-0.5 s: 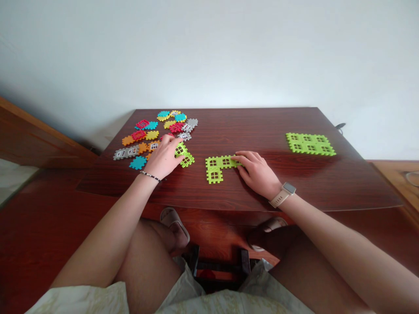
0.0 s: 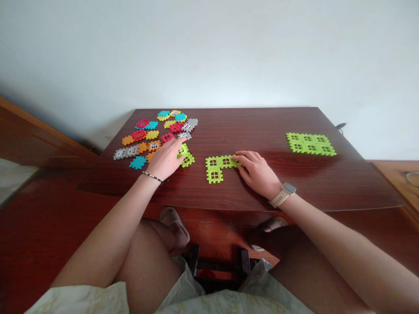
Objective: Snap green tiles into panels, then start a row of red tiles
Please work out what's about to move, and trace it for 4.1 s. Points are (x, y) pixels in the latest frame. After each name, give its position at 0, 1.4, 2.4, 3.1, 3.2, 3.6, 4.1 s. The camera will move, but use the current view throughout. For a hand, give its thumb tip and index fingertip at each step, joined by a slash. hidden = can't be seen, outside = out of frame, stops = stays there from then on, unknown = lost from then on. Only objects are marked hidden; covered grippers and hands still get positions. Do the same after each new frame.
green window tile: (183, 150) (185, 154) (183, 151) (189, 150) (192, 152) (204, 152) (224, 166)
left hand: (181, 155)/(188, 140) (183, 156)/(192, 152) (180, 153)/(188, 150) (198, 151)/(192, 148) (199, 150)/(194, 148) (205, 155)/(201, 149) (223, 167)/(220, 159)
right hand: (239, 166)/(231, 159) (239, 166)/(230, 159) (239, 166)/(230, 159) (239, 166)/(230, 159) (239, 166)/(231, 158) (237, 165)/(231, 152) (224, 182)/(222, 155)

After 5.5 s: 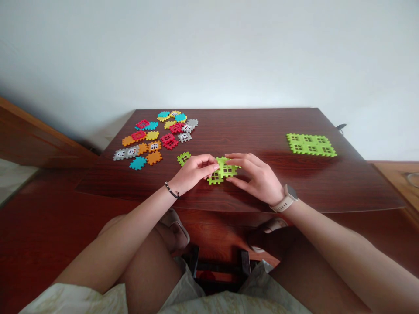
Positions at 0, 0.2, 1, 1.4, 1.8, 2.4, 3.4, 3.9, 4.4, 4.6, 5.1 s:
left hand: (222, 167)/(217, 171) (221, 166)/(215, 170) (220, 176)/(220, 164) (220, 186)/(223, 165) stops
right hand: (229, 179)/(225, 165) (230, 177)/(224, 164) (232, 176)/(227, 165) (232, 179)/(228, 174) (232, 180)/(228, 175) (232, 181)/(228, 177) (231, 181)/(226, 179) stops

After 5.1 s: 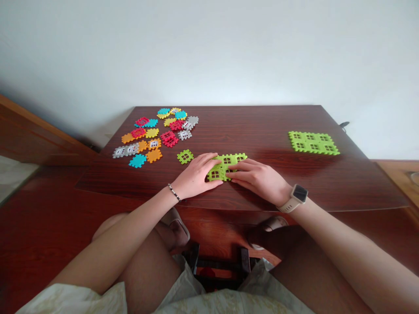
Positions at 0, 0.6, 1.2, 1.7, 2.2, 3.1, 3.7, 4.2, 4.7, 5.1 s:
right hand: (233, 180)/(225, 179) (233, 180)/(225, 178) (232, 180)/(226, 178) (237, 173)/(235, 173) (238, 171)/(234, 172) (237, 170)/(236, 174) (235, 172)/(228, 168) (233, 172)/(229, 170) (232, 174)/(225, 169) (229, 174)/(223, 169)

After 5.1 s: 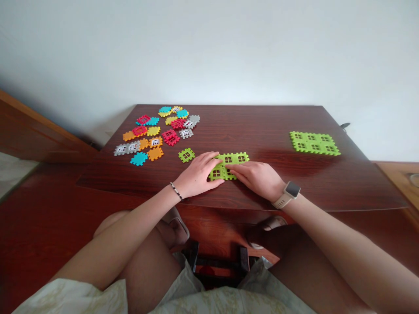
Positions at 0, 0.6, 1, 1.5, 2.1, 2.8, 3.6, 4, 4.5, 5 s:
right hand: (233, 172)/(226, 167) (230, 175)/(223, 168) (231, 175)/(223, 169) (235, 176)/(224, 174) (234, 177)/(224, 174) (233, 180)/(223, 179) (236, 177)/(223, 171) (234, 177)/(224, 172) (234, 176)/(224, 170) (240, 173)/(228, 167)

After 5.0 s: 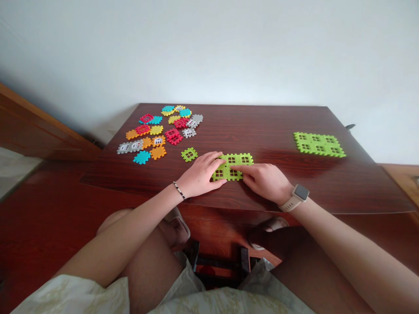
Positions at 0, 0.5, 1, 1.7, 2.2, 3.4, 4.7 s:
left hand: (225, 180)/(227, 164) (226, 180)/(229, 165) (226, 180)/(229, 164) (225, 180)/(229, 164) (226, 180)/(229, 164) (226, 180)/(229, 164) (200, 162)/(200, 147)
right hand: (244, 174)/(232, 167) (251, 173)/(238, 168) (253, 170)/(241, 167) (250, 165)/(244, 152) (247, 167)/(240, 157) stops

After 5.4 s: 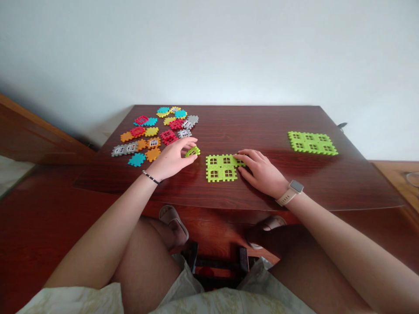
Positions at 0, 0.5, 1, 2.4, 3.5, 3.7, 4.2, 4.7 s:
green window tile: (228, 174) (228, 174) (228, 174) (228, 174) (219, 171) (218, 170) stops
green window tile: (192, 152) (195, 151) (201, 150) (227, 162) (229, 165) stops
green tile panel: (222, 166) (222, 166) (222, 166) (222, 166) (216, 162) stops
left hand: (199, 156)/(199, 143) (190, 144)/(198, 143) (202, 159)/(205, 141) (223, 174)/(227, 153) (217, 176)/(220, 161) (213, 175)/(217, 161) (211, 175)/(216, 161) (210, 175)/(214, 160)
right hand: (240, 168)/(232, 158) (240, 168)/(232, 158) (240, 168)/(233, 158) (231, 173)/(228, 156) (234, 173)/(226, 166) (235, 172)/(227, 168) stops

